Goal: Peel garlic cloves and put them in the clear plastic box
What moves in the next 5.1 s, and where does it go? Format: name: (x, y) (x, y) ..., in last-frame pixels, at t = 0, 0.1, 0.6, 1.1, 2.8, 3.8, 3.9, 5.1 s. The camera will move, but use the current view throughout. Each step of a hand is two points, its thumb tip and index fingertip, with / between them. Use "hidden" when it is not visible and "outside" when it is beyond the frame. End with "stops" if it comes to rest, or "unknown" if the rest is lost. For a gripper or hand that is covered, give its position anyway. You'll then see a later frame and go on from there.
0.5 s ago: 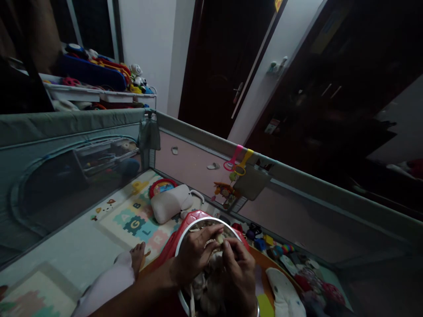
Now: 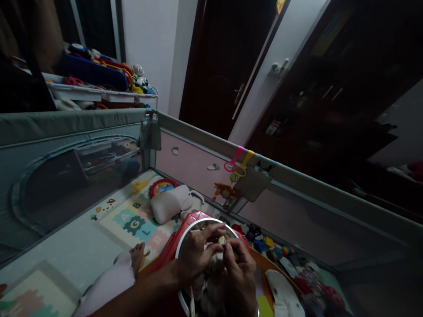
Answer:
garlic clove: (222, 240) (222, 240) (217, 234) (214, 232) (204, 222) (217, 245) (217, 247) (214, 240)
left hand: (218, 245)/(226, 226) (222, 246)/(225, 225) (217, 229)/(219, 222) (218, 238)/(216, 222) (205, 214)/(205, 208) (217, 245)/(218, 241) (217, 245)/(218, 246) (209, 236)/(216, 240)

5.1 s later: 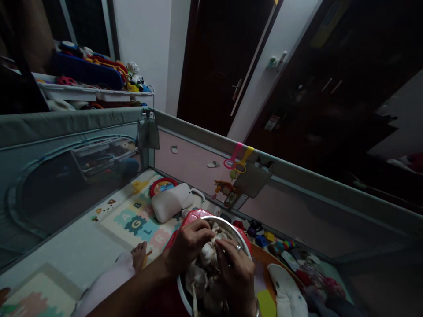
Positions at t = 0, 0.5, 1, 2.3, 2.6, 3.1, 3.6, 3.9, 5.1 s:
garlic clove: (215, 239) (216, 241) (215, 239) (216, 242) (218, 242) (212, 232) (213, 225) (223, 239) hidden
left hand: (210, 235)/(217, 238) (209, 240)/(220, 242) (208, 240)/(218, 241) (209, 246)/(218, 243) (211, 245)/(220, 244) (216, 234)/(211, 233) (216, 226)/(214, 219) (221, 240)/(221, 238) (213, 228)/(214, 222)
right hand: (219, 246)/(213, 240) (225, 245)/(215, 242) (224, 244)/(217, 239) (223, 247)/(217, 244) (225, 245)/(220, 250) (226, 240)/(221, 249) (225, 246)/(215, 238) (225, 242)/(219, 235) (269, 276)/(269, 270)

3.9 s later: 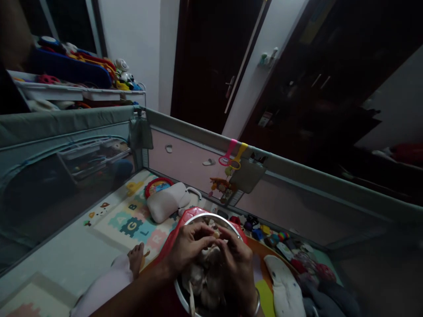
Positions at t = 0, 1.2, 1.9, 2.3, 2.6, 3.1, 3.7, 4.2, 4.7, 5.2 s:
garlic clove: hidden hidden (240, 241) (226, 237) (223, 238) (224, 239) (222, 239) (219, 239) (238, 229) (225, 234)
left hand: (216, 236)/(216, 233) (208, 224)/(209, 219) (218, 243)/(224, 237) (219, 239)/(223, 239) (218, 238)/(223, 239) (220, 238)/(227, 239) (219, 244)/(223, 245) (215, 233)/(219, 237) (206, 229)/(208, 233) (220, 233)/(226, 232)
right hand: (220, 237)/(214, 231) (264, 267)/(265, 261) (255, 227)/(241, 224) unknown

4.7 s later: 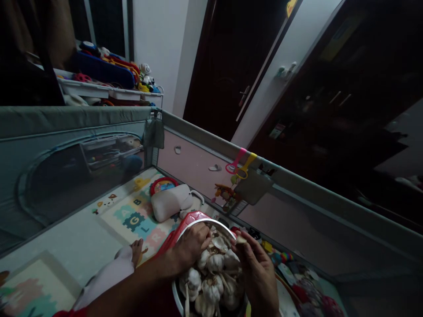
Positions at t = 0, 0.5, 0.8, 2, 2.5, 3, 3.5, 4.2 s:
garlic clove: (241, 240) (227, 243) (224, 243) (234, 239) (221, 245) (223, 246) (221, 246) (234, 247)
left hand: (207, 235)/(209, 239) (222, 241)/(228, 241) (222, 243)/(225, 248) (211, 240)/(214, 241) (218, 241)/(221, 247) (222, 241)/(223, 246) (217, 242)/(217, 249) (207, 250)/(204, 255)
right hand: (243, 241)/(240, 232) (227, 244)/(228, 238) (222, 248)/(222, 239) (234, 239)/(233, 230) (221, 246)/(221, 236) (224, 246)/(223, 240) (222, 251)/(221, 243) (233, 247)/(231, 240)

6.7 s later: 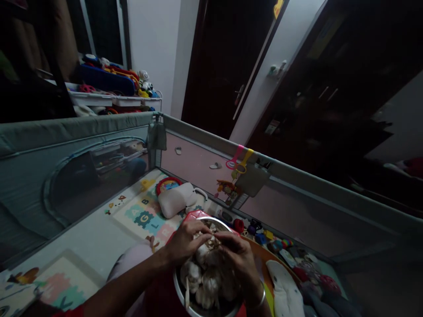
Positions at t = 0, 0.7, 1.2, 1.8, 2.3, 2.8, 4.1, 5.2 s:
garlic clove: (215, 239) (226, 236) (228, 241) (231, 238) (224, 249) (220, 257) (221, 254) (218, 253)
left hand: (210, 233)/(213, 234) (223, 237)/(225, 241) (225, 241)/(223, 246) (227, 238)/(226, 243) (220, 247)/(223, 251) (214, 249)/(214, 254) (219, 251)/(218, 251) (212, 260)/(218, 264)
right hand: (218, 246)/(216, 236) (227, 236)/(227, 228) (227, 241)/(228, 232) (231, 239)/(230, 230) (225, 250)/(223, 240) (219, 264)/(220, 245) (222, 259)/(222, 258) (219, 261)/(215, 256)

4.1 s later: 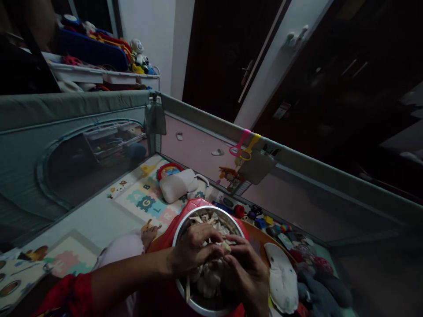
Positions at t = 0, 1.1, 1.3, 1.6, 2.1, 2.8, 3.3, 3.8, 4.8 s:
garlic clove: (225, 248) (222, 247) (220, 247) (223, 250) (235, 240) (221, 246) (226, 241) (244, 237) hidden
left hand: (223, 245)/(221, 245) (215, 254)/(221, 259) (215, 253)/(222, 255) (213, 253)/(223, 258) (214, 252)/(217, 258) (215, 236)/(219, 245) (211, 243)/(226, 249) (210, 243)/(216, 248) (210, 228)/(220, 229)
right hand: (226, 254)/(226, 252) (223, 255)/(218, 250) (221, 256)/(221, 251) (223, 251)/(224, 247) (234, 241)/(235, 234) (220, 249)/(222, 243) (224, 243)/(227, 239) (246, 234)/(242, 233) (243, 236)/(239, 227)

